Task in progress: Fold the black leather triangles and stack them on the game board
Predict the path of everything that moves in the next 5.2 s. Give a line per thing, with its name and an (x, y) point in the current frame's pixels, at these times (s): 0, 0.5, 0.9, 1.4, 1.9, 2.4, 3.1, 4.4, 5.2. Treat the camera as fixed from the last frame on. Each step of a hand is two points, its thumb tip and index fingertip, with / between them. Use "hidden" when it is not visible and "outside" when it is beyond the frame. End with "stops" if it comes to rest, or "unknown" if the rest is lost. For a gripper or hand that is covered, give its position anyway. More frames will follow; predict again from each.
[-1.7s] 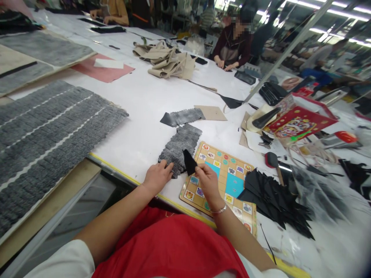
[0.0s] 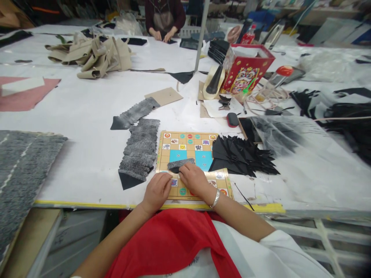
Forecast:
black leather triangle: (178, 166) (178, 163) (179, 158) (182, 156) (181, 151) (227, 119) (183, 178) (176, 181) (175, 181)
black leather triangle: (178, 166) (177, 164) (182, 163) (184, 163) (182, 155) (177, 154) (170, 153) stops
left hand: (170, 181)/(174, 179) (181, 175)/(179, 169) (183, 173)/(179, 166) (183, 172)/(182, 168) (184, 166)/(185, 165) (177, 157)/(180, 154) (177, 186)/(178, 179) (175, 185)/(172, 171) (173, 182)/(172, 170)
right hand: (180, 173)/(181, 174) (183, 165)/(182, 170) (210, 149)/(207, 153) (188, 161)/(190, 157) (185, 153)/(189, 157) (226, 128)/(227, 129) (195, 183)/(193, 181) (177, 180)/(174, 175) (176, 179)/(173, 174)

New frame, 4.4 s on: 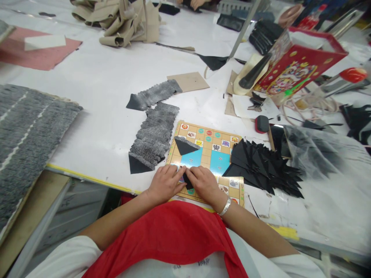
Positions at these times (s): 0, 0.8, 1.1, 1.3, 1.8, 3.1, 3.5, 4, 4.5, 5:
black leather triangle: (187, 178) (186, 179) (188, 179) (189, 179) (190, 180) (194, 180) (193, 178) (194, 179) (195, 179) (192, 184)
left hand: (185, 183)/(184, 167) (184, 180)/(185, 166) (184, 180)/(185, 167) (187, 182)/(187, 168) (191, 188)/(188, 170) (197, 202)/(199, 178) (202, 205)/(202, 179) (201, 205)/(204, 181) (202, 205)/(203, 180) (194, 199)/(191, 176)
right hand: (188, 178)/(185, 171) (187, 176)/(184, 171) (195, 180)/(190, 174) (195, 181)/(191, 174) (202, 186)/(197, 178) (207, 193)/(203, 184) (210, 193)/(206, 184) (211, 196)/(207, 185) (209, 197)/(205, 185) (212, 193)/(208, 184)

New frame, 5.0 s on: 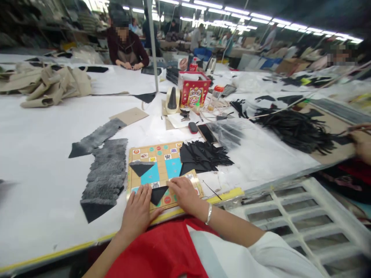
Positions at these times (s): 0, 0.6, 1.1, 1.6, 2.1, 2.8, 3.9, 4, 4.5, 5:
black leather triangle: (158, 194) (156, 195) (156, 195) (183, 153) (179, 152) stops
black leather triangle: (141, 168) (141, 168) (141, 168) (143, 164) (149, 187) (150, 190) (147, 190) (147, 191) (151, 191) (153, 191)
left hand: (161, 205)/(153, 187) (157, 209)/(154, 188) (157, 208)/(149, 188) (149, 181)/(146, 171) (147, 196)/(146, 188) (146, 198)/(145, 188) (145, 194)/(140, 183) (147, 195)/(142, 184) (152, 197)/(146, 184) (158, 204)/(149, 184)
right hand: (173, 192)/(167, 186) (162, 197)/(160, 185) (163, 184)/(162, 182) (188, 158)/(187, 159) (145, 184)/(146, 179) (149, 185)/(146, 183) (146, 188)/(144, 186) (148, 188)/(145, 186) (159, 189)/(154, 185) (163, 190)/(158, 186)

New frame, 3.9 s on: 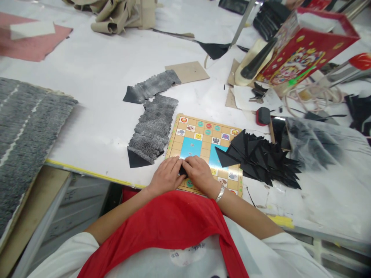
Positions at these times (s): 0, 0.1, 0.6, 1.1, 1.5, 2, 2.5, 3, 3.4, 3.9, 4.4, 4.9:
black leather triangle: (183, 169) (183, 170) (186, 171) (187, 172) (189, 170) (187, 170) (188, 170) (186, 169) (219, 156) (233, 150) stops
black leather triangle: (137, 159) (137, 159) (137, 159) (137, 159) (137, 159) (137, 159) (137, 159) (137, 159) (137, 159) (137, 159) (138, 158) (96, 168)
left hand: (182, 174)/(181, 160) (183, 175)/(182, 162) (187, 180)/(184, 163) (190, 188)/(187, 164) (196, 188)/(194, 167) (195, 191)/(198, 171) (195, 192)/(198, 171) (197, 193)/(198, 170) (191, 193)/(193, 175) (139, 172)/(141, 169) (123, 164)/(125, 165) (87, 178)/(89, 175)
right hand: (184, 168)/(181, 163) (186, 169)/(183, 164) (197, 175)/(192, 168) (201, 178)/(196, 171) (202, 180)/(198, 172) (205, 181)/(200, 173) (206, 185)/(200, 175) (202, 176)/(201, 174) (233, 166)/(231, 166) (153, 175)/(153, 172) (150, 160)/(153, 162) (147, 156)/(147, 152)

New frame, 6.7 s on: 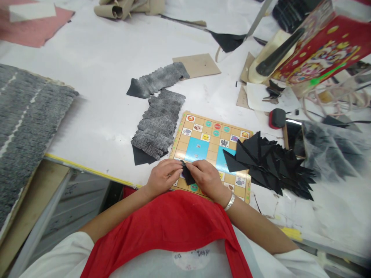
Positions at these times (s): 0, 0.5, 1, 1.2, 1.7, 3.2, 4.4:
black leather triangle: (187, 173) (188, 175) (188, 175) (187, 175) (187, 175) (192, 175) (194, 176)
left hand: (181, 170)/(185, 169) (182, 172)/(185, 160) (184, 172)/(183, 162) (184, 172)/(183, 163) (183, 174)/(184, 160) (195, 195)/(200, 175) (200, 200)/(205, 179)
right hand: (190, 170)/(185, 165) (191, 170)/(185, 165) (189, 173)/(186, 167) (189, 174)/(186, 167) (187, 173)/(184, 166) (208, 188)/(202, 178) (214, 193)/(207, 182)

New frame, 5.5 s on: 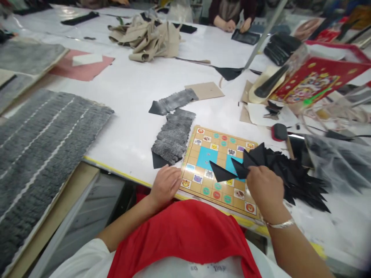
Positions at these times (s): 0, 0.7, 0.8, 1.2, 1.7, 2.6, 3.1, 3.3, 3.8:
black leather triangle: (221, 172) (221, 172) (221, 172) (227, 166) (235, 159) stops
black leather triangle: (159, 160) (158, 159) (159, 157) (209, 153) (198, 178) (198, 181) (197, 182) stops
left hand: (180, 180)/(184, 173) (153, 166)/(155, 162) (157, 168)/(157, 162) (161, 166)/(159, 159) (192, 185)/(196, 179) (194, 183)/(196, 176) (194, 182)/(195, 170) (195, 182)/(194, 170) (198, 183)/(201, 173)
right hand: (248, 173)/(246, 173) (160, 159)/(162, 161) (160, 157)/(162, 159) (207, 157)/(205, 155) (236, 174)/(233, 166) (203, 179)/(198, 174) (201, 182)/(197, 175) stops

